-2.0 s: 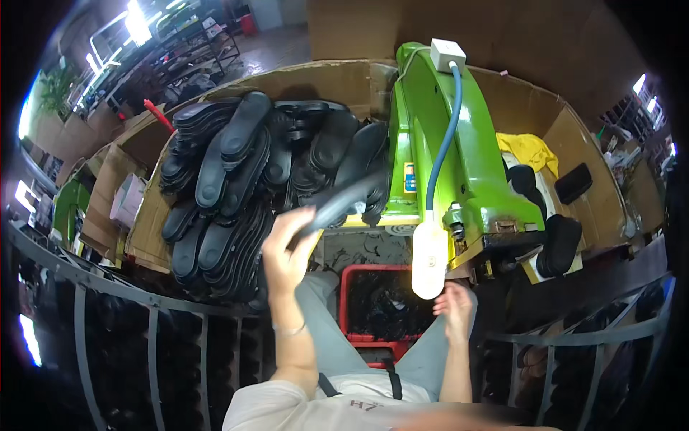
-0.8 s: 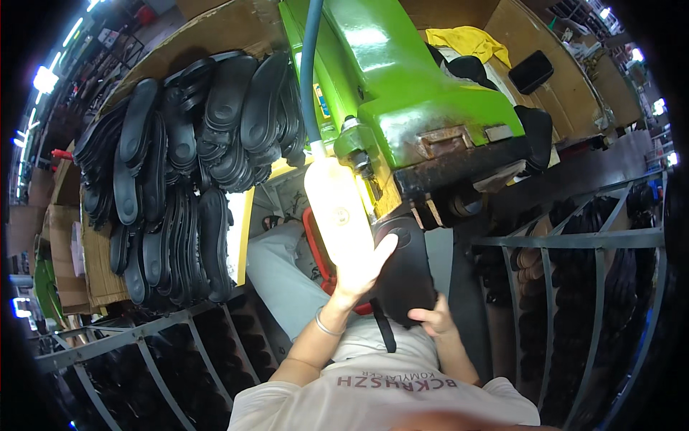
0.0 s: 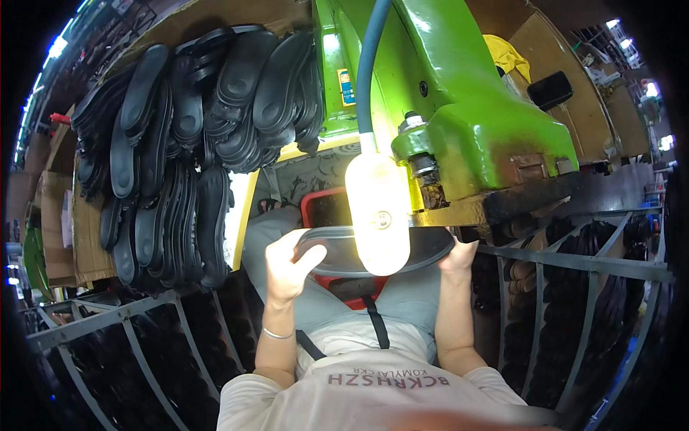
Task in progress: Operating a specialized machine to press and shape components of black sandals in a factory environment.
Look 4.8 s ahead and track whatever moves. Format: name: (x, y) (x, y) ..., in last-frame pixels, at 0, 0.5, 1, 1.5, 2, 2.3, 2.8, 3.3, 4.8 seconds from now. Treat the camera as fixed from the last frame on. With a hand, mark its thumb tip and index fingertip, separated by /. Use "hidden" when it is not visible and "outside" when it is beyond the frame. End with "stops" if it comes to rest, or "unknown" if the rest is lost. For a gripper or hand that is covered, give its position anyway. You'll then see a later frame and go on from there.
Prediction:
black sandal sole: (371, 251) (392, 245) (384, 247) (359, 271) (362, 267) (371, 266) (377, 270) (393, 254) (379, 268)
left hand: (321, 249)/(318, 232) (351, 259)/(345, 243) (334, 240)/(331, 226) (318, 282)/(308, 265) (313, 255)/(308, 244) (337, 270)/(321, 253) (355, 252)/(331, 250) (408, 234)/(393, 217) (378, 235)/(369, 226)
right hand: (455, 218)/(455, 198) (468, 210)/(478, 184) (462, 212)/(465, 190) (419, 233)/(429, 199) (432, 222)/(442, 202) (428, 222)/(437, 202) (418, 221)/(428, 202) (452, 212)/(458, 207) (423, 224)/(425, 204)

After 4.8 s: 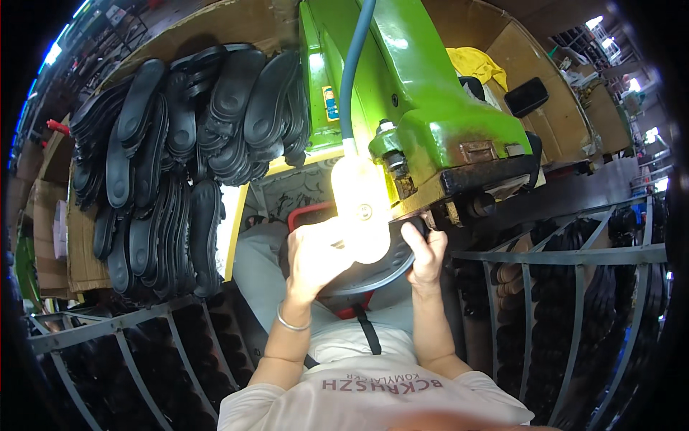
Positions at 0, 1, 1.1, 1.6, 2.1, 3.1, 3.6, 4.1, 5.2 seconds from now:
black sandal sole: (366, 272) (381, 268) (381, 269) (394, 251) (373, 266) (366, 269) (366, 268) (395, 269) (346, 272)
left hand: (363, 240)/(354, 232) (371, 239)/(378, 235) (369, 241)/(373, 236) (382, 269)/(367, 240) (354, 244)/(346, 233) (349, 243)/(344, 231) (342, 249)/(336, 248) (381, 236)/(377, 229) (307, 282)/(297, 277)
right hand: (405, 228)/(407, 210) (413, 229)/(413, 211) (410, 231)/(409, 217) (432, 218)/(433, 208) (414, 218)/(418, 205) (408, 230)/(414, 214) (384, 230)/(396, 209) (369, 316)/(368, 295) (379, 239)/(393, 199)

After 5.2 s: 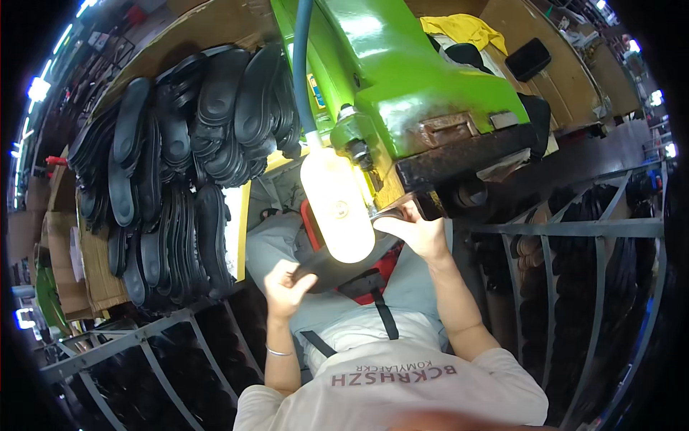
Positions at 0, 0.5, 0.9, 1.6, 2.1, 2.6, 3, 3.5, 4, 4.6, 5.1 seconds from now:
black sandal sole: (350, 264) (418, 230) (369, 249) (446, 235) (509, 110) (494, 81) hidden hidden hidden hidden hidden
black sandal sole: (255, 97) (255, 97) (255, 97) (255, 97) (252, 85) (361, 264) (406, 260) (420, 257) (405, 232) (372, 256) (382, 254)
left hand: (317, 274)/(307, 270) (384, 223)/(378, 215) (324, 240)/(315, 238) (338, 225)/(335, 214) (255, 126)/(244, 112) (313, 283)/(321, 270) (400, 238)/(394, 248) (398, 232)/(390, 228) (359, 235)/(356, 218) (349, 268)/(344, 260) (350, 246)/(343, 237)
right hand: (383, 226)/(395, 183) (489, 185)/(488, 185) (435, 202)/(438, 198) (503, 198)/(512, 182) (502, 129)/(512, 135) (404, 249)/(387, 240) (406, 292)/(411, 266) (431, 297)/(434, 269) (463, 212)/(468, 193) (404, 216)/(410, 194) (431, 213)/(439, 198)

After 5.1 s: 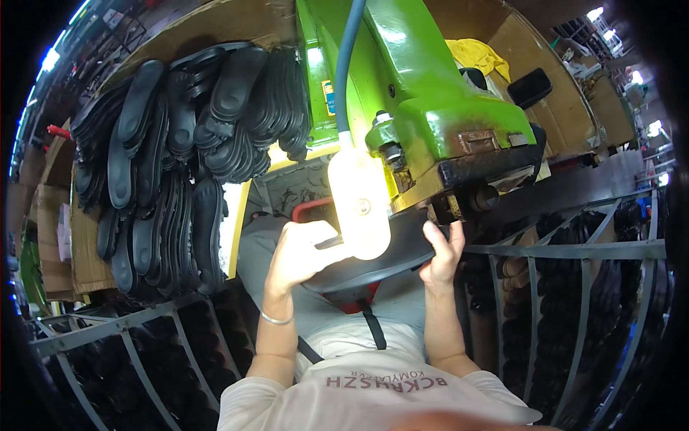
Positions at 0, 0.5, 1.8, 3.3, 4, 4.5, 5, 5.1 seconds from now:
black sandal sole: (382, 259) (386, 260) (432, 242) (428, 239) (439, 232) (379, 248) (340, 272) (352, 277)
left hand: (347, 251)/(340, 242) (375, 247)/(370, 238) (383, 240)/(378, 226) (386, 236)/(375, 219) (396, 224)/(387, 222) (340, 245)/(331, 230) (302, 288)/(290, 283) (328, 306)/(318, 301)
right hand: (427, 224)/(435, 211) (415, 215)/(422, 204) (483, 227)/(484, 210) (488, 211)/(489, 197) (501, 182)/(499, 166) (452, 201)/(457, 180) (379, 224)/(380, 214) (380, 223)/(381, 218)

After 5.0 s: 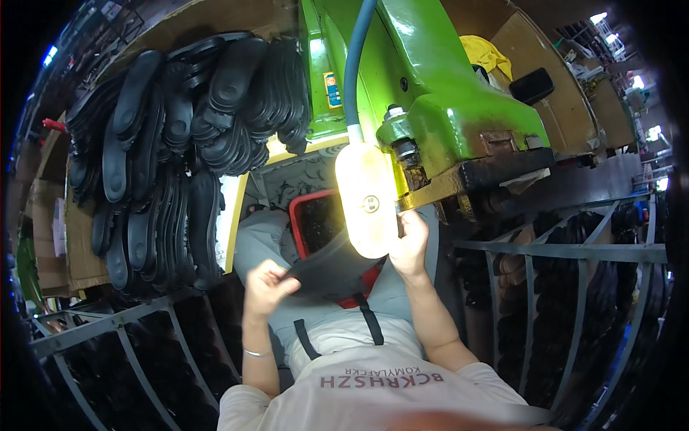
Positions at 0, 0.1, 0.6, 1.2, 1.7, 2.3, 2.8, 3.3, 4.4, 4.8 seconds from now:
black sandal sole: (339, 267) (350, 273) (416, 243) (413, 232) (376, 254) (400, 264) (407, 237) (343, 257) (376, 255) (441, 228)
left hand: (299, 283)/(288, 278) (325, 301)/(315, 296) (383, 223)/(371, 217) (380, 239)/(367, 222) (350, 253)/(334, 247) (380, 232)/(374, 222) (332, 238)/(321, 219) (315, 285)/(305, 279) (313, 280)/(308, 255) (375, 279)/(370, 258)
right hand: (379, 220)/(381, 210) (381, 218)/(381, 214) (495, 177)/(492, 172) (433, 215)/(433, 205) (390, 219)/(393, 210) (394, 293)/(396, 274) (444, 215)/(449, 203) (363, 222)/(392, 190) (412, 215)/(418, 212) (407, 259)/(425, 240)

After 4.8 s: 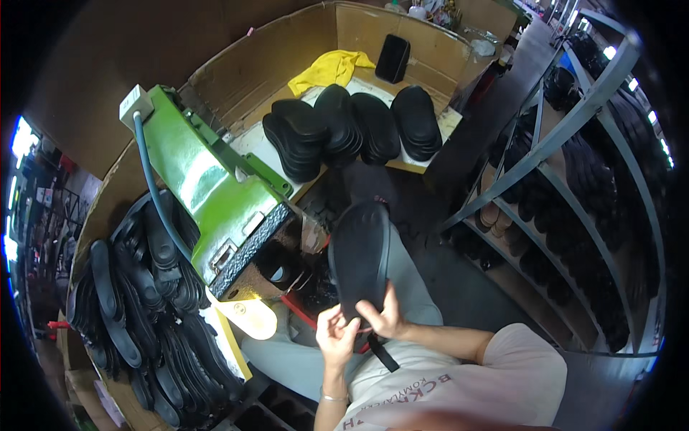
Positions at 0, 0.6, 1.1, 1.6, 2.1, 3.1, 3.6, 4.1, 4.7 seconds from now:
black sandal sole: (361, 259) (406, 123) (387, 127) (387, 127) (387, 127) hidden hidden hidden hidden
black sandal sole: (160, 232) (160, 232) (173, 279) (343, 314) (363, 303) (317, 323) (350, 303) (338, 313) (349, 301)
left hand: (357, 322)/(341, 308) (223, 281)/(218, 278) (199, 295)/(170, 293) (330, 318)/(305, 299) (341, 290)/(328, 283) (306, 351)/(301, 343) (346, 283)/(338, 276) (317, 304)/(313, 299) (325, 290)/(323, 286)
right hand: (364, 293)/(371, 268) (430, 129)/(442, 127) (370, 245)/(369, 240) (376, 321)/(368, 307) (396, 334)/(385, 317) (344, 269)/(335, 247) (363, 279)/(363, 265) (345, 267)/(342, 247) (375, 342)/(367, 330)

